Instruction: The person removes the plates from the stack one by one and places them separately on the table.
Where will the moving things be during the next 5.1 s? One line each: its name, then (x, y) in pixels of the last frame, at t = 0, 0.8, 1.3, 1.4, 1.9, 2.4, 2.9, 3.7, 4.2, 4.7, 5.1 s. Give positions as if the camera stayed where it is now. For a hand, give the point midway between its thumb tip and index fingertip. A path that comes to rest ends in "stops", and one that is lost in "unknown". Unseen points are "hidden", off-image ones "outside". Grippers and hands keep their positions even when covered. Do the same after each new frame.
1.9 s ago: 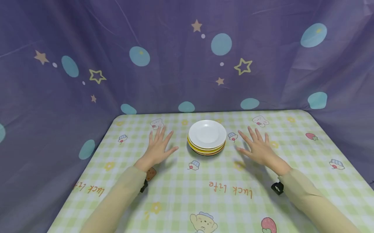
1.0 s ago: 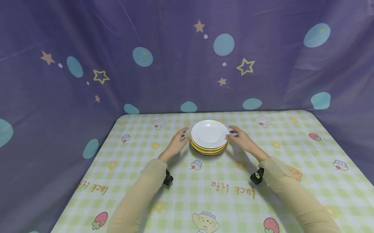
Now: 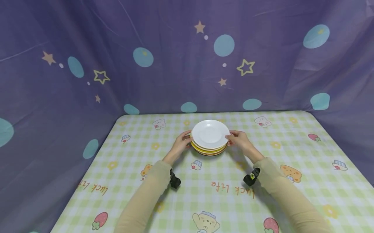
white plate: (211, 133) (218, 132) (229, 129) (232, 129) (245, 131) (254, 136) (256, 138) (257, 142) stops
right hand: (223, 134) (232, 131) (243, 128) (245, 128) (257, 128) (267, 132) (267, 134) (267, 136) (267, 137) (268, 138) (267, 131)

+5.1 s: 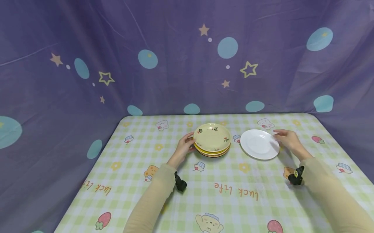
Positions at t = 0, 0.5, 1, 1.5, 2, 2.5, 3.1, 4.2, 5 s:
cream floral plate: (212, 137) (212, 137) (212, 137) (212, 137) (212, 137) (212, 137) (213, 137) (220, 136) (232, 135)
right hand: (270, 133) (251, 132) (236, 131) (227, 132) (225, 134) (225, 135) (225, 135) (232, 132) (246, 131)

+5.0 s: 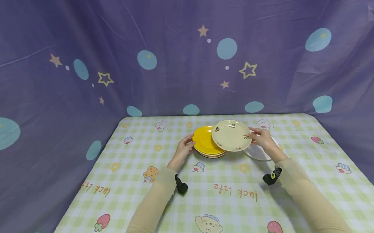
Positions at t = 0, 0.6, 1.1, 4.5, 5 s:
cream floral plate: (231, 135) (244, 135) (254, 135) hidden hidden
right hand: (245, 131) (258, 130) (268, 131) unknown

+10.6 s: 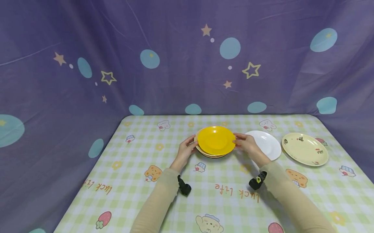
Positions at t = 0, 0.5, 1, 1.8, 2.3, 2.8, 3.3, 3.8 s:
yellow plate: (217, 140) (219, 141) (220, 140) (229, 142) (236, 147) (244, 155) (252, 163) (260, 171)
right hand: (229, 137) (231, 136) (232, 135) (242, 136) (249, 139) (255, 145) (262, 151) (267, 158)

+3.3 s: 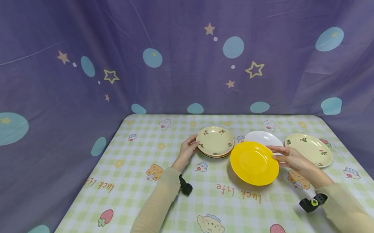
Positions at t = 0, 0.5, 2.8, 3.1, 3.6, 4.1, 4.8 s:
yellow plate: (254, 163) (262, 172) (274, 188) stops
right hand: (265, 151) (270, 158) (280, 171) (280, 171) (279, 172) (273, 164) (246, 145)

